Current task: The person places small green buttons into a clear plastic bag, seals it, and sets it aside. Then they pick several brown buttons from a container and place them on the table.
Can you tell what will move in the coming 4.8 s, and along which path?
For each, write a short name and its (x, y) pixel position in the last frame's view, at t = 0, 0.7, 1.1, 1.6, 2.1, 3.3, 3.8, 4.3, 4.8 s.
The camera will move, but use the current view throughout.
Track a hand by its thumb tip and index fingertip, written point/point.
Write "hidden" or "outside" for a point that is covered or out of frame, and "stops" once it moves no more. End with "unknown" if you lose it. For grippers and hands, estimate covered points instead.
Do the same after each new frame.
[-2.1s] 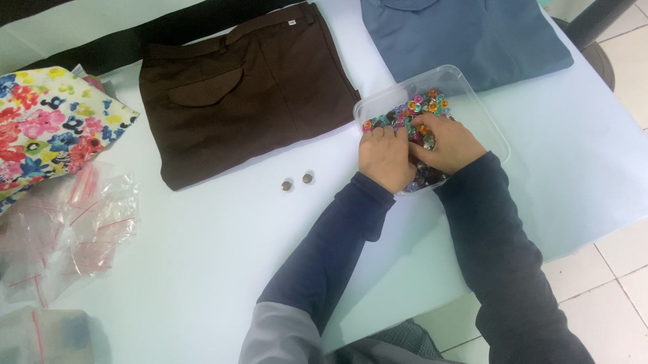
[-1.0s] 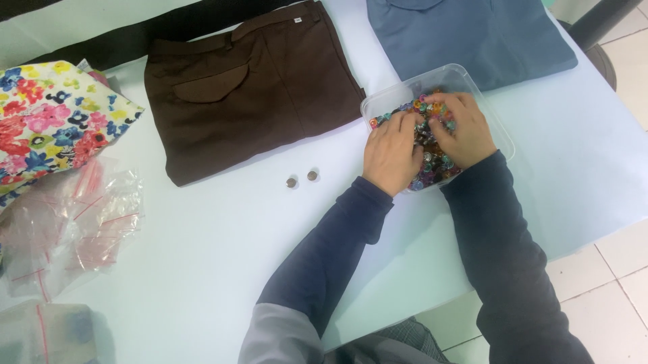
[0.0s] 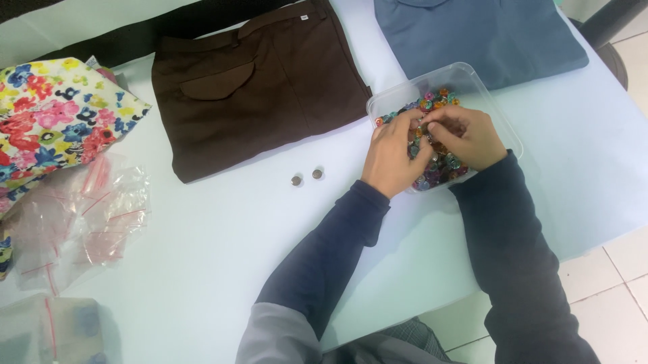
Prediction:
small round brown button: (423, 125) (425, 139) (386, 174) (323, 194) (277, 186) stops
left hand: (423, 141)/(421, 116) (419, 147)/(423, 136) (383, 178)/(381, 169) (317, 196)/(316, 189) (274, 191)/(271, 190) (273, 192)/(276, 181) stops
right hand: (429, 123)/(422, 119) (432, 140)/(428, 133) (389, 180)/(384, 165) (323, 200)/(318, 189) (285, 182)/(278, 174) (293, 186)/(286, 176) stops

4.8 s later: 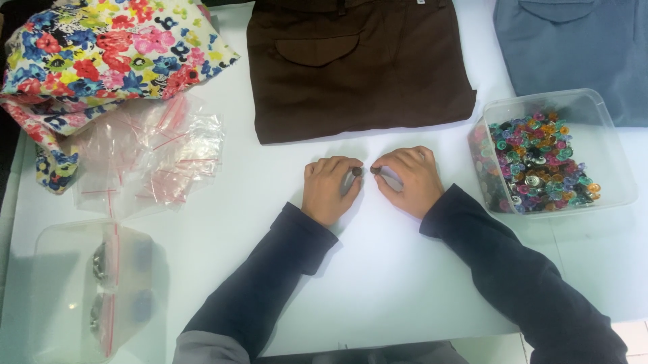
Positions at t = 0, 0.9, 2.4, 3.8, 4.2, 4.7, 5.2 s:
small round brown button: hidden hidden hidden (563, 143) (505, 147) (433, 153) (362, 158)
left hand: (358, 179)/(359, 168) (391, 211)/(395, 192) (508, 174)/(513, 156) (558, 163)/(559, 145) (549, 147)/(564, 130) (531, 143)/(546, 131) (367, 164)/(367, 150)
right hand: (377, 176)/(373, 168) (407, 193)/(407, 184) (524, 159)/(525, 144) (570, 142)/(578, 135) (545, 144)/(548, 134) (563, 134)/(566, 121) (376, 182)/(370, 173)

